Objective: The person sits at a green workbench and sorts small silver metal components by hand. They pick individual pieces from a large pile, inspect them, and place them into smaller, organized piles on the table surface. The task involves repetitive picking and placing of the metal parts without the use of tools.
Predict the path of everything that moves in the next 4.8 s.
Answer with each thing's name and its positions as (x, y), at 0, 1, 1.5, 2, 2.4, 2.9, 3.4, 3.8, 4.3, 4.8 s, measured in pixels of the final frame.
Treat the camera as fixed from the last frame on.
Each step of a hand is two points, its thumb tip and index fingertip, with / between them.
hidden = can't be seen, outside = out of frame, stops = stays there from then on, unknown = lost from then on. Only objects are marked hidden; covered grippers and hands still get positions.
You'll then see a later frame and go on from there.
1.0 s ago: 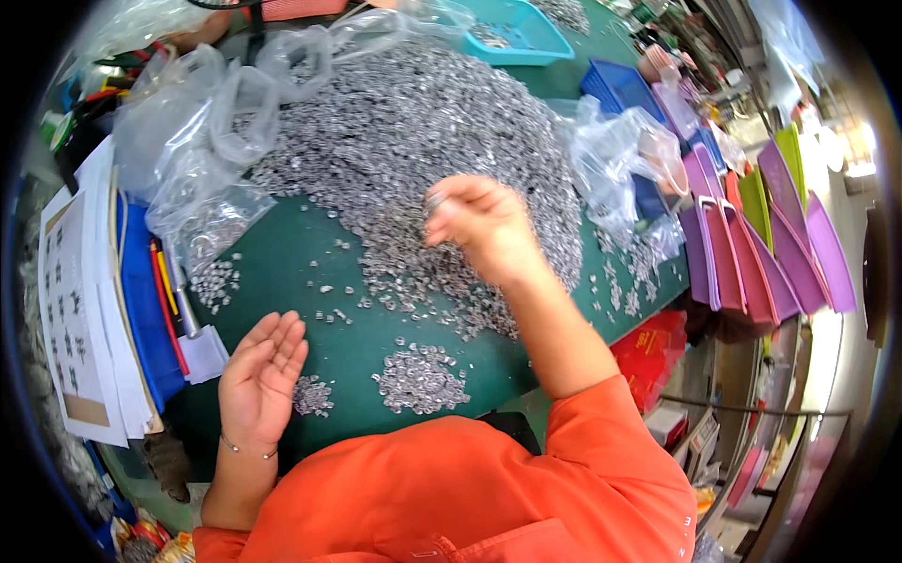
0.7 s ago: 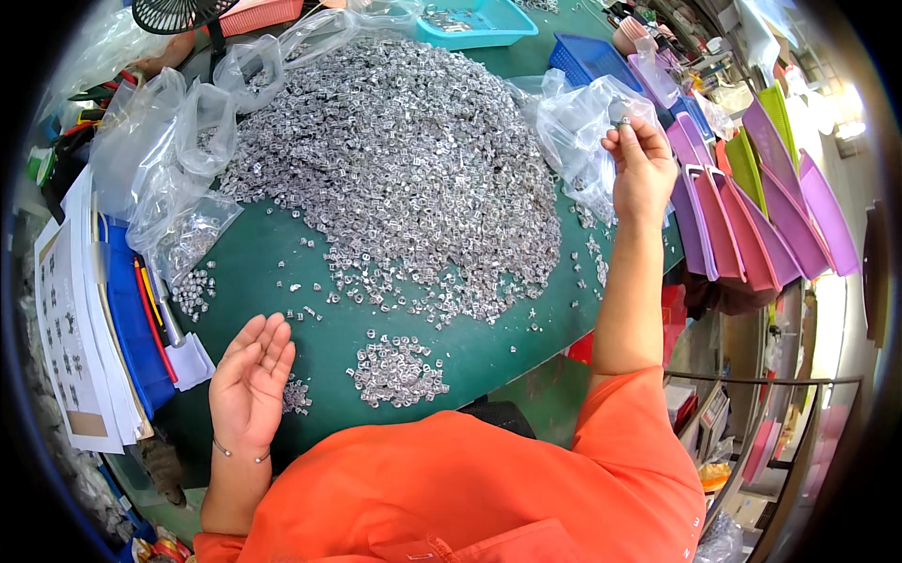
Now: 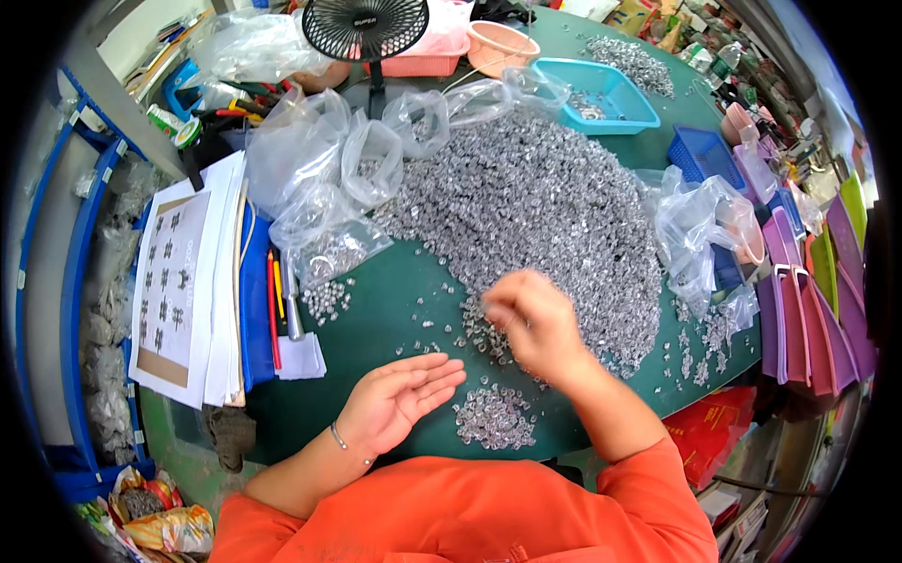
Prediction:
small silver metal part: hidden hidden hidden (402, 335) (427, 328) (424, 339) (421, 349) (428, 361) (434, 366) hidden
small silver metal part: hidden hidden hidden hidden hidden hidden hidden (463, 323) (479, 341) hidden
left hand: (421, 372)/(445, 359) (398, 314)/(405, 299) (394, 316)/(397, 310) (407, 343)/(405, 330) (429, 335)/(426, 321) (441, 343)/(438, 342) (410, 347)/(422, 337) (418, 357)/(425, 348) (420, 358)/(432, 346) (434, 388)/(450, 377)
right hand: (496, 309)/(495, 300) (489, 324)/(483, 316) (455, 311)/(448, 311) (461, 305)/(458, 303) (455, 318)/(451, 315) (600, 104)/(597, 97) (468, 342)/(466, 335) (477, 331)/(469, 323) (489, 337)/(482, 327) (509, 371)/(498, 358)

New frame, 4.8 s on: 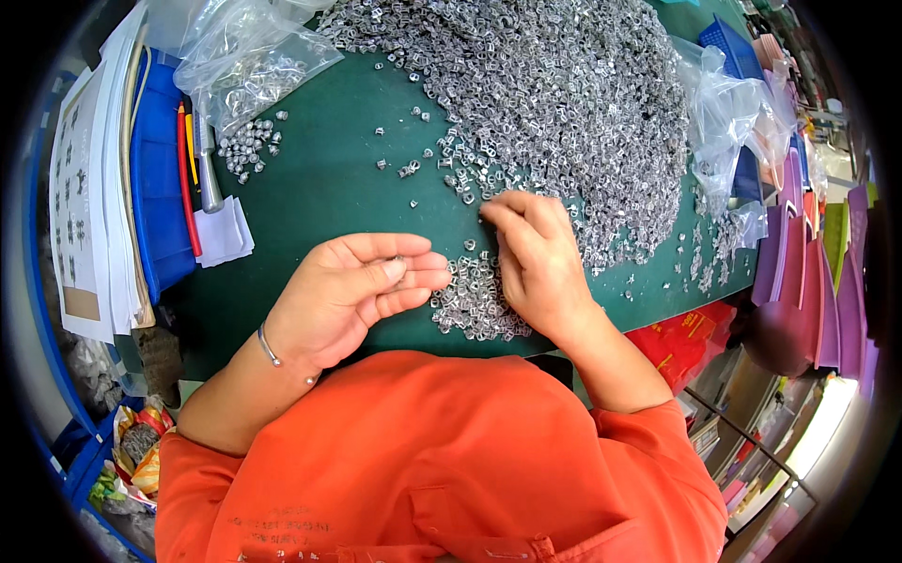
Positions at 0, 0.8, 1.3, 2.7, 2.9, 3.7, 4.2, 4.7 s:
small silver metal part: hidden hidden hidden hidden (438, 294) (457, 293) (447, 289) (417, 258)
left hand: (399, 260)/(422, 243) (397, 249)/(423, 234) (402, 236)/(426, 218) (430, 277)/(446, 258) (429, 282)/(444, 264) (444, 290)/(465, 272) (434, 285)/(457, 267) (406, 258)/(427, 238)
right hand: (504, 236)/(491, 218) (495, 171)/(498, 168) (514, 174)/(514, 170) (463, 295)/(455, 292) (548, 257)/(547, 250) (572, 220)/(575, 214) (515, 207)/(501, 193) (539, 183)/(531, 173)

